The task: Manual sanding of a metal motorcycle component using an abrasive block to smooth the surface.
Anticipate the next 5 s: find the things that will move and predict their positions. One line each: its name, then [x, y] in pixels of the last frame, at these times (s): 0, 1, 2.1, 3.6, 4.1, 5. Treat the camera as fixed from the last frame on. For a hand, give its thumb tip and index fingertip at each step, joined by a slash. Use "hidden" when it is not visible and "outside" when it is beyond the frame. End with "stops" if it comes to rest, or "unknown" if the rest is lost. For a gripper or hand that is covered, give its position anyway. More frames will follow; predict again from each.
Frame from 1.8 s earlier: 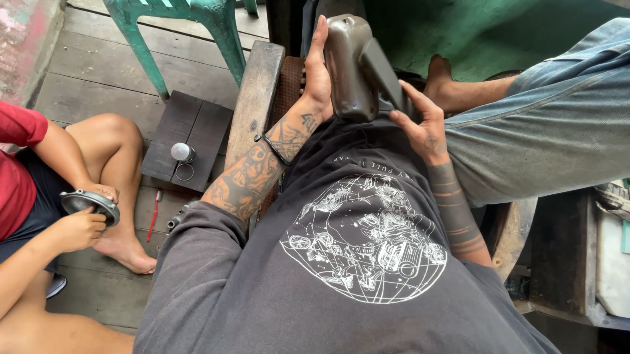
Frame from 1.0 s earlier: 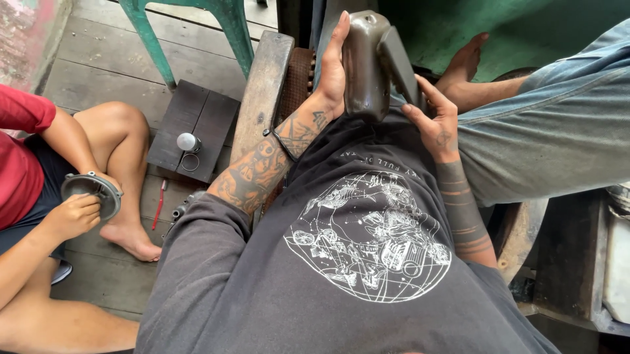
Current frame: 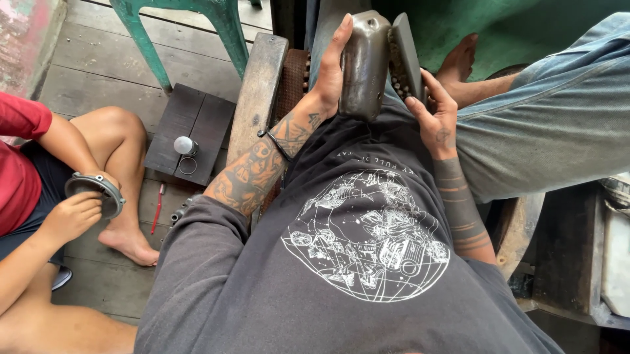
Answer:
metal motorcycle cover: [365, 67] [366, 71] [367, 82] [369, 93] stops
left hand: [347, 18]/[390, 48] [358, 24]/[393, 59] [365, 40]/[385, 71] [374, 46]/[379, 74] [373, 49]/[383, 72] [378, 55]/[399, 62]

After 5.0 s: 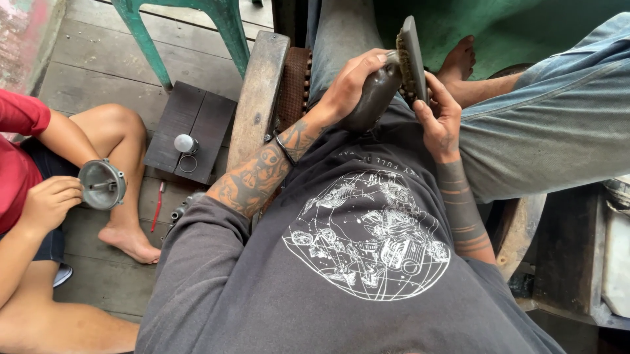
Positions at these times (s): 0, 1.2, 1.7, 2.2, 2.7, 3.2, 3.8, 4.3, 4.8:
metal motorcycle cover: [375, 94] [379, 101] [379, 102] [380, 102] [379, 104] [377, 108] [373, 106] [376, 116] [373, 120]
dark-handled wire brush: [412, 63] [420, 71] [421, 73] [422, 70] [417, 70] [413, 74] [405, 74] [409, 79] [408, 89]
left hand: [382, 55]/[402, 62] [386, 67]/[409, 79] [388, 69]/[407, 85] [388, 70]/[411, 80] [390, 70]/[415, 70] [387, 65]/[411, 60] [376, 58]/[393, 61] [387, 62]/[398, 78] [388, 59]/[397, 96]
right hand: [417, 99]/[421, 70] [427, 100]/[424, 72] [429, 100]/[420, 75] [430, 97]/[415, 96] [429, 99]/[427, 70] [423, 101]/[428, 73] [414, 107]/[420, 77] [417, 110]/[421, 79] [419, 114]/[414, 85]

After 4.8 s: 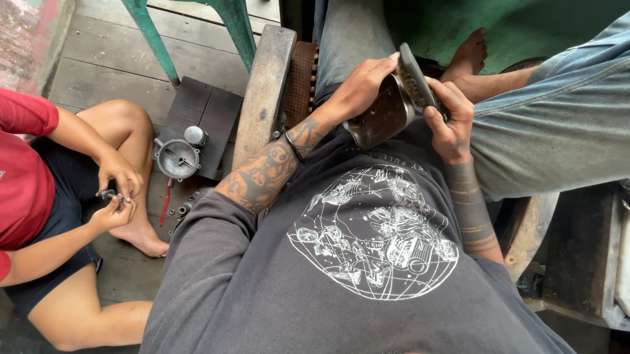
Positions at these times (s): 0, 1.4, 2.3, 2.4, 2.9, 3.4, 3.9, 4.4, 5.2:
metal motorcycle cover: [380, 114] [378, 118] [374, 106] [374, 105] [375, 110] [384, 111] [377, 58] [382, 67] [362, 53]
dark-handled wire brush: [417, 82] [414, 88] [420, 67] [418, 67] [423, 65] [442, 59] [445, 60] [401, 80] [388, 91]
left hand: [397, 51]/[406, 89] [399, 64]/[402, 99] [394, 48]/[391, 73] [392, 47]/[380, 79] [399, 52]/[420, 74] [396, 103]/[406, 84] [364, 12]/[399, 45] [381, 35]/[396, 44] [365, 13]/[379, 6]
right hand: [428, 108]/[423, 78] [425, 114]/[417, 93] [424, 95]/[428, 83] [420, 95]/[427, 82] [424, 98]/[430, 76] [443, 90]/[435, 83] [443, 97]/[440, 80] [409, 103]/[413, 71] [399, 113]/[401, 84]

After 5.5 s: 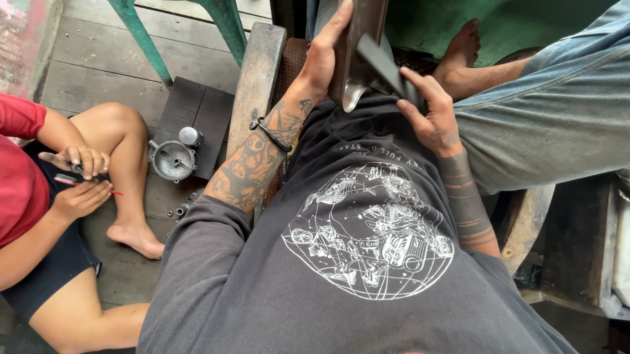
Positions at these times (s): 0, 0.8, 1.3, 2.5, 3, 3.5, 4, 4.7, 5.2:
metal motorcycle cover: [356, 47] [407, 115] [422, 125] [393, 50] [409, 59] [414, 75] [412, 74] [408, 73] [405, 71]
dark-handled wire brush: [388, 71] [491, 51] [497, 46] [444, 48] [493, 46] [504, 47] [496, 44] [467, 51] [462, 50]
left hand: [346, 2]/[377, 4] [403, 66]/[425, 119] [419, 102]/[417, 107] [366, 28]/[374, 15] [371, 36]/[390, 38] [385, 49]/[399, 61] [390, 56]/[401, 62] [401, 67]/[412, 68] [396, 61]/[404, 65]
right hand: [402, 100]/[405, 68] [448, 83]/[453, 74] [452, 80]/[456, 71] [437, 87]/[425, 75] [471, 74]/[460, 65] [481, 71]/[470, 63] [469, 67]/[463, 62] [439, 75]/[450, 59] [432, 80]/[447, 56]

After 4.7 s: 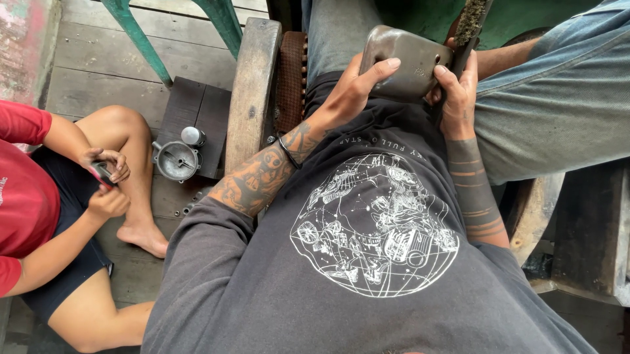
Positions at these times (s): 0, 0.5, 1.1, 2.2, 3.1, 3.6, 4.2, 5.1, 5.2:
metal motorcycle cover: [406, 64] [402, 62] [399, 58] [402, 63] [384, 30] [373, 21] [372, 30] [384, 26] [381, 24]
dark-handled wire brush: [467, 37] [462, 37] [461, 40] [460, 44] [458, 36] [416, 28] [406, 35] [422, 25] [421, 23]
left hand: [396, 59]/[408, 59] [391, 53]/[401, 56] [384, 45]/[391, 59] [391, 58]/[389, 55] [361, 20]/[369, 10] [364, 21]/[371, 2] [370, 31]/[384, 19] [384, 34]/[391, 15] [385, 34]/[394, 16]
right hand: [438, 65]/[450, 46] [431, 70]/[447, 44] [434, 70]/[446, 47] [437, 67]/[444, 54] [444, 66]/[442, 50] [415, 76]/[430, 38] [410, 85]/[421, 43] [418, 77]/[435, 34] [420, 78]/[435, 35]

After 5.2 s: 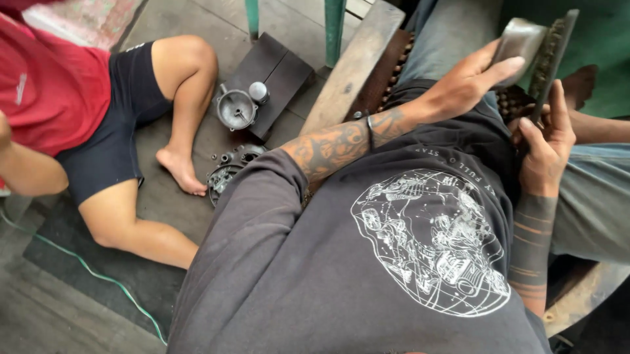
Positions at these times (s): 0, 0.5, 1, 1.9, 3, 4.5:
metal motorcycle cover: [518, 51] [515, 49] [518, 48] [522, 49] [527, 44] [487, 104]
dark-handled wire brush: [551, 65] [547, 73] [552, 63] [549, 70] [562, 70] [514, 75]
left hand: [520, 61]/[533, 48] [518, 58]/[532, 39] [522, 60]/[538, 43] [520, 53]/[540, 38] [528, 48]/[545, 24] [500, 60]/[524, 95]
right hand: [523, 119]/[560, 82] [521, 121]/[556, 83] [519, 120]/[553, 86] [523, 118]/[557, 82] [529, 119]/[566, 86] [480, 112]/[494, 123]

